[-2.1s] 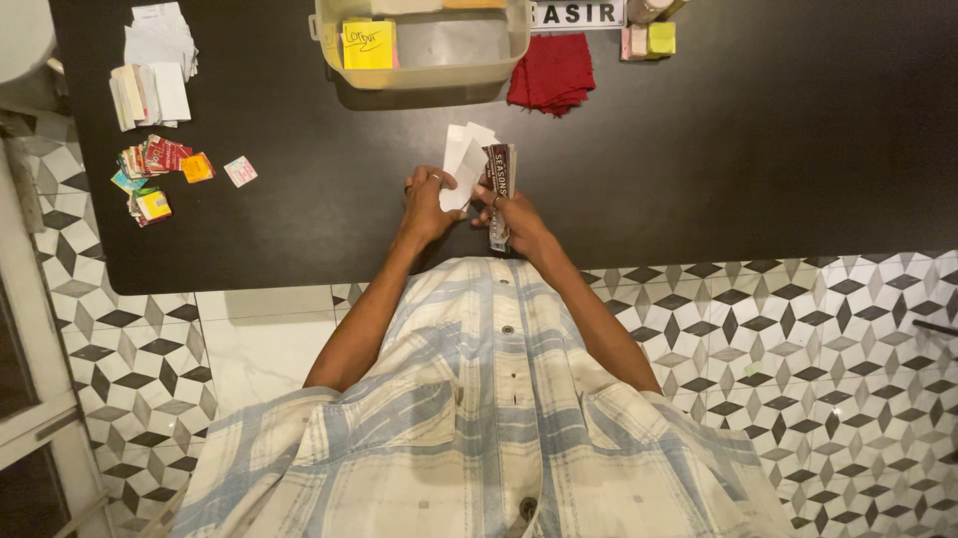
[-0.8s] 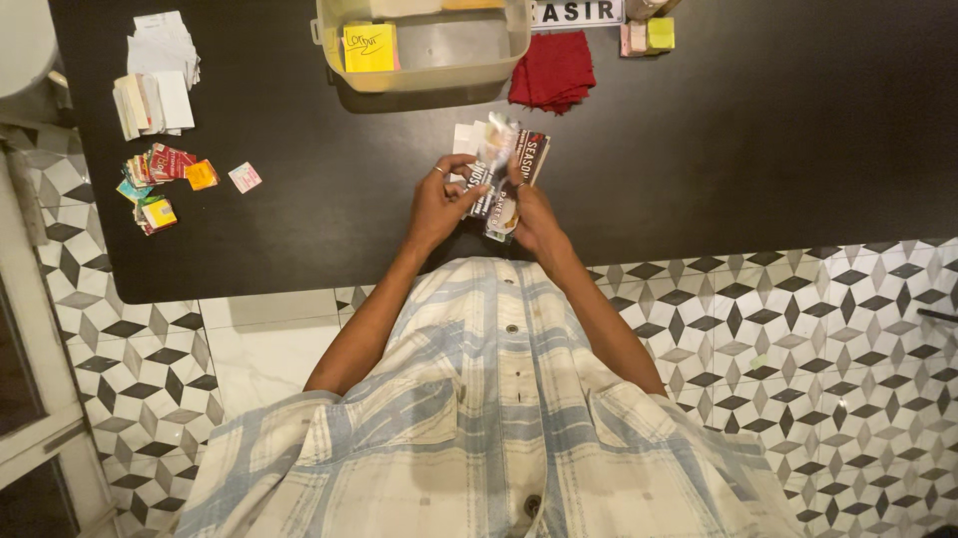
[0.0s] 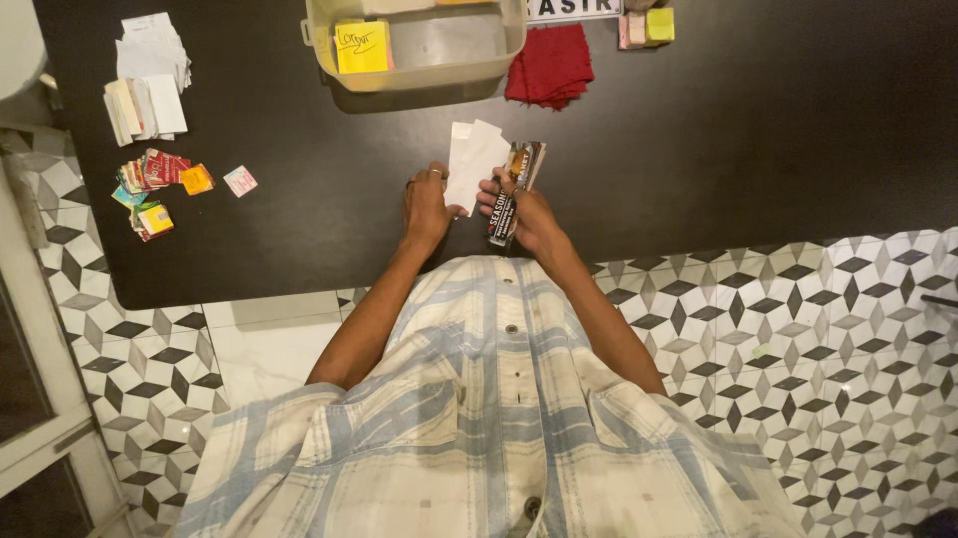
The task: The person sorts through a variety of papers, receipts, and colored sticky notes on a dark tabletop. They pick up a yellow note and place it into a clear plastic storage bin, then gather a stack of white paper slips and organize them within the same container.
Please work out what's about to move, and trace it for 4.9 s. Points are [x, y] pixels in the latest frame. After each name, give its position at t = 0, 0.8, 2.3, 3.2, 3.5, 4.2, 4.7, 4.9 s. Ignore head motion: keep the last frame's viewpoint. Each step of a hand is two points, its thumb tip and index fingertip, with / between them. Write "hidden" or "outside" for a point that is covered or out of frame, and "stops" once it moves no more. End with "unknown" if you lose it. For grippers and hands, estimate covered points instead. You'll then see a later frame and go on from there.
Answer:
white cardboard strip: [465, 164] [461, 145] [463, 165] [460, 151] [460, 151] [460, 169] [467, 173] [478, 169]
left hand: [464, 212]/[445, 177] [476, 184]/[475, 170] [463, 198]/[444, 179] [480, 189]/[475, 162] [487, 199]/[483, 175] [449, 207]/[432, 174] [462, 194]/[449, 183] [471, 200]/[470, 190]

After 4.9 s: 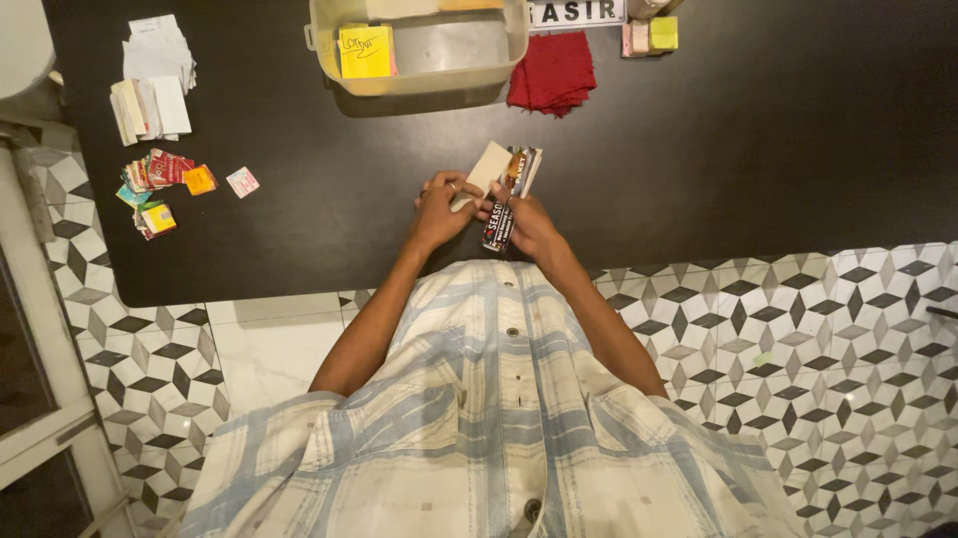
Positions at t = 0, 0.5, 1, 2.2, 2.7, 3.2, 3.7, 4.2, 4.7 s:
stack of printed cardboard strips: [510, 199] [517, 196] [515, 192] [501, 190] [493, 183] [481, 181] [470, 178] [495, 187] [497, 186]
left hand: [475, 206]/[473, 195] [476, 197]/[467, 174] [487, 196]/[480, 184] [481, 196]/[477, 179] [476, 192]/[468, 171] [475, 193]/[471, 174] [469, 187]/[463, 168] [483, 196]/[476, 172] [486, 196]/[474, 171]
right hand: [495, 183]/[490, 184] [494, 184]/[494, 181] [524, 166]/[490, 170] [495, 192]/[499, 184] [494, 191]/[491, 187] [493, 194]/[500, 181] [538, 166]/[502, 164] [505, 187]/[509, 161] [511, 180]/[501, 171]

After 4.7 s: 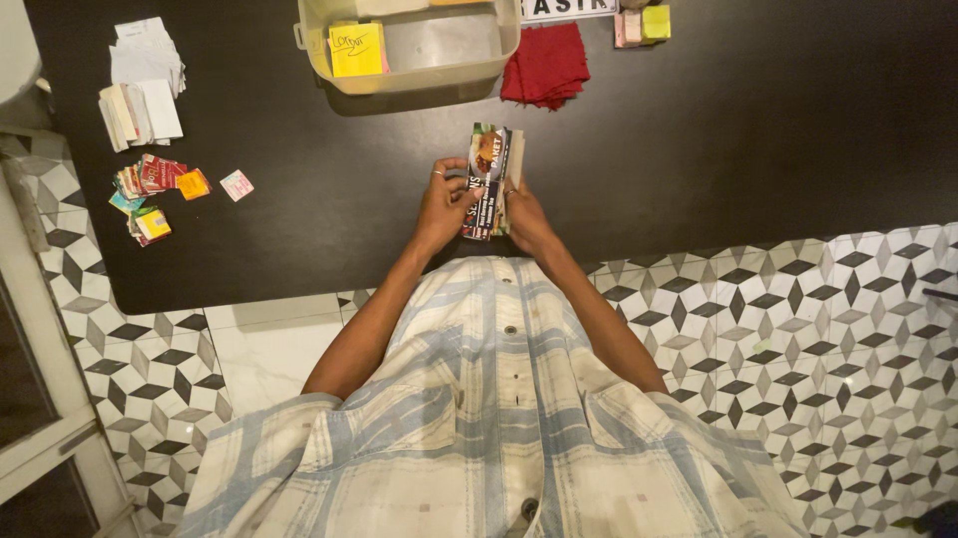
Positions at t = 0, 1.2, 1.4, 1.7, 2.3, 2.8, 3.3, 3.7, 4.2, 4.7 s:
stack of printed cardboard strips: [491, 181] [501, 189] [502, 191] [508, 184] [506, 180] [473, 172] [477, 180] [477, 176] [476, 185] [478, 191]
left hand: [481, 191]/[467, 166] [486, 187]/[482, 162] [496, 192]/[489, 165] [503, 200]/[501, 178] [494, 206]/[490, 183] [443, 179]/[453, 168] [451, 187]/[447, 179] [450, 182]/[444, 174] [446, 189]/[445, 181] [443, 194]/[444, 189]
right hand: [506, 174]/[495, 165] [507, 166]/[485, 169] [500, 168]/[484, 173] [523, 162]/[496, 158] [516, 162]/[491, 160] [503, 183]/[512, 156] [506, 184]/[513, 172] [503, 183]/[509, 174] [507, 192]/[507, 180] [510, 195]/[513, 185]

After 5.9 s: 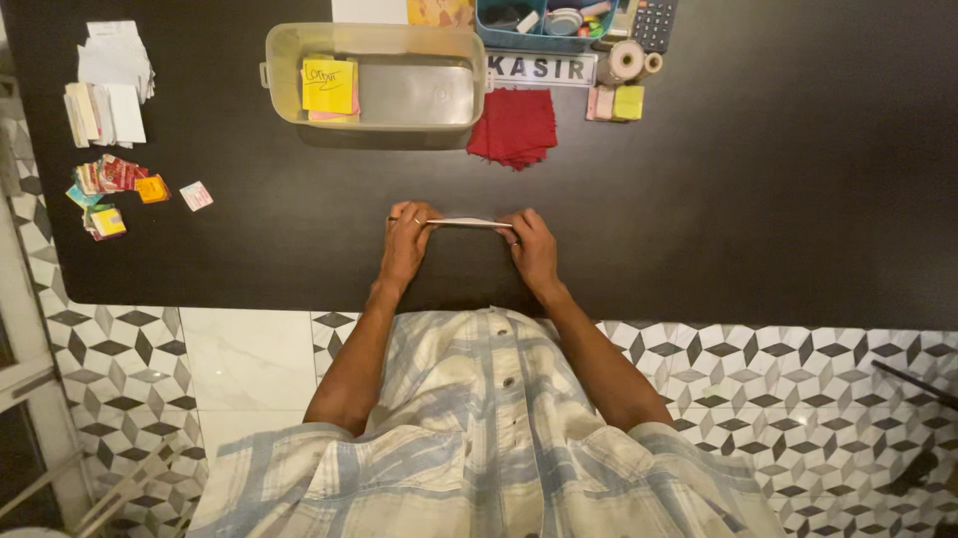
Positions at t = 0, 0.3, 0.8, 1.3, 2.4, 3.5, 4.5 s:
stack of printed cardboard strips: [469, 223] [470, 219] [469, 197] [447, 60] [457, 77] [457, 44] [446, 31]
left hand: [433, 227]/[437, 219] [436, 229]/[440, 217] [437, 216]/[441, 197] [418, 86]/[420, 64] [436, 101]/[454, 66] [440, 81]/[438, 67] [433, 69]/[428, 63]
right hand: [502, 228]/[502, 222] [507, 227]/[505, 218] [495, 207]/[498, 202] [475, 155]/[499, 142] [425, 157]/[438, 132] [426, 153]/[435, 125] [431, 166]/[437, 135]

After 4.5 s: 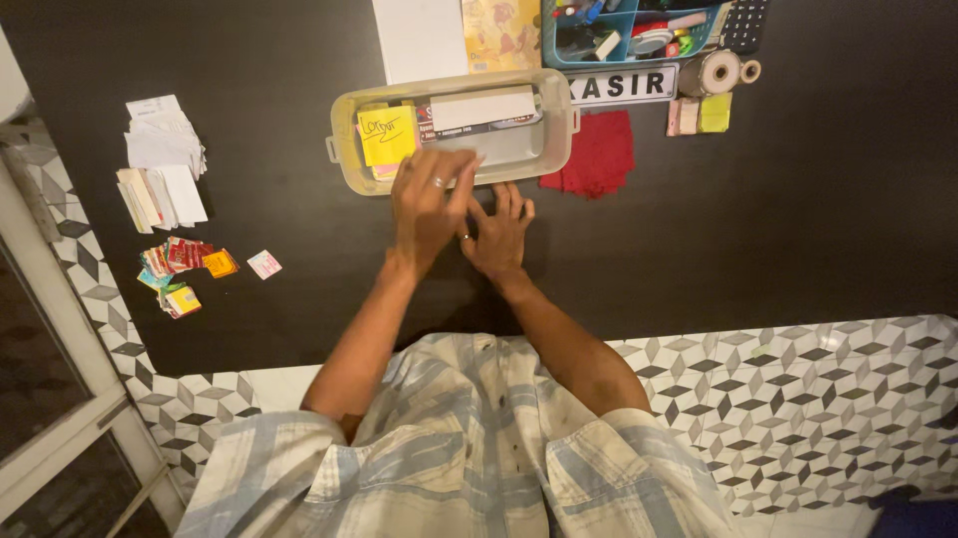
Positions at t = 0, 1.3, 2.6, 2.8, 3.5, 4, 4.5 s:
pile of white and cream paper cards: [160, 197] [160, 197] [160, 197] [160, 197] [211, 195] [225, 192] [241, 188]
left hand: [471, 170]/[466, 166] [442, 234]/[424, 198] [397, 276]/[402, 239] [381, 277]/[386, 246] [280, 192]/[192, 177] [280, 192]/[243, 183] [280, 185]/[224, 159]
right hand: [461, 226]/[466, 196] [451, 233]/[453, 193] [416, 283]/[425, 249] [412, 282]/[416, 248] [415, 279]/[411, 249] [409, 282]/[407, 250] [406, 284]/[402, 255]

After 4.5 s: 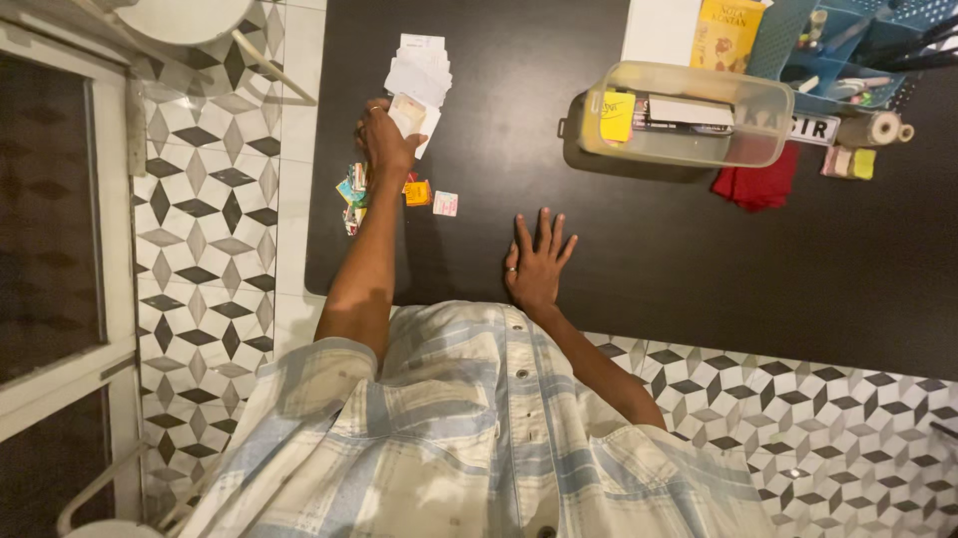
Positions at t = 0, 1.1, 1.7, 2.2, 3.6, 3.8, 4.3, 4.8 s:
pile of white and cream paper cards: [410, 123] [476, 182] [466, 223] [445, 227] [441, 208] stops
left hand: [422, 139]/[385, 105] [479, 177]/[444, 153] [462, 227]/[440, 203] [438, 222]/[421, 202] [464, 237]/[453, 220] [464, 237]/[456, 225] [445, 225]/[426, 210] [424, 209]/[418, 206]
right hand: [514, 246]/[519, 216] [515, 242]/[514, 218] [481, 245]/[482, 212] [464, 245]/[466, 214] [466, 217]/[462, 213] [469, 219]/[462, 213] [468, 226]/[463, 218] [476, 221]/[470, 207]

